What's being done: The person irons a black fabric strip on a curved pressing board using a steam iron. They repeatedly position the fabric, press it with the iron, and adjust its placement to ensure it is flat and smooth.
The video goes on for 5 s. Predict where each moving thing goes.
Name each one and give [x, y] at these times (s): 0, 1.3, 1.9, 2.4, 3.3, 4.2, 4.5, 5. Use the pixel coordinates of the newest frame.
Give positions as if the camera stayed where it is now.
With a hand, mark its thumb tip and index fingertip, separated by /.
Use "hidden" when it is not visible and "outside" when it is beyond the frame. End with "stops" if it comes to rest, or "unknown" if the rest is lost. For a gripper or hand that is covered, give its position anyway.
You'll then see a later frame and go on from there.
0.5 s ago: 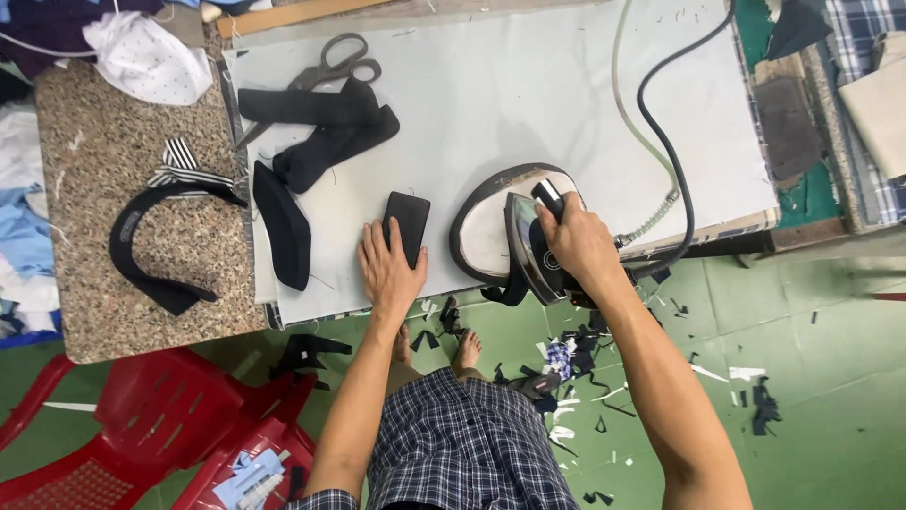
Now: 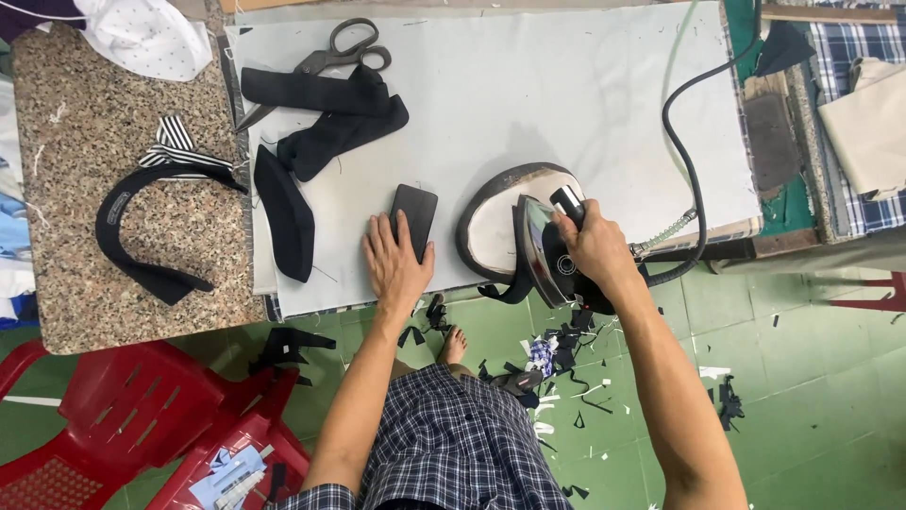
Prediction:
steam iron: [563, 255] [531, 186] [542, 193] [567, 195] [568, 212] [605, 185] [672, 158] [667, 126]
flat black rectangular block: [412, 220] [539, 279] [537, 277] [533, 326] [551, 408] [502, 235] [529, 191] [539, 191]
left hand: [430, 244]/[400, 213] [561, 298]/[536, 277] [562, 291]/[538, 278] [570, 332]/[530, 329] [566, 433]/[530, 387] [535, 249]/[506, 229] [555, 209]/[534, 186] [552, 201]/[531, 183]
right hand: [554, 216]/[578, 219] [513, 225]/[499, 201] [523, 207]/[509, 186] [559, 224]/[538, 205] [563, 238]/[542, 220] [599, 214]/[576, 195] [655, 159]/[644, 142] [680, 151]/[688, 103]

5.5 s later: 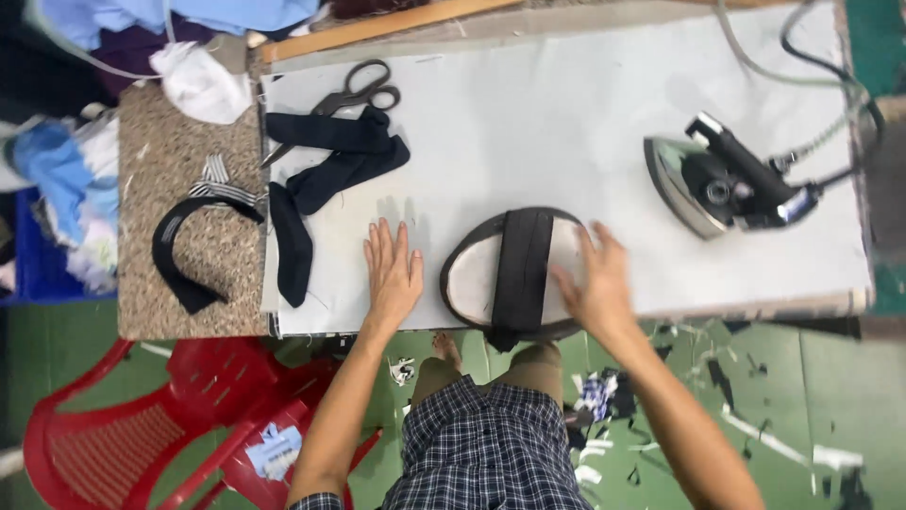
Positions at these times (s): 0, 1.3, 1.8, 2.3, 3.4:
flat black rectangular block: [522, 269] [517, 264] [518, 265] [524, 269] [526, 301]
left hand: [418, 253]/[404, 223] [419, 265]/[405, 234] [419, 265]/[405, 234] [491, 246]/[475, 215] [546, 294]/[544, 247]
right hand: [554, 268]/[579, 227] [501, 251]/[535, 224] [498, 251]/[534, 223] [538, 259]/[565, 237] [514, 337]/[516, 340]

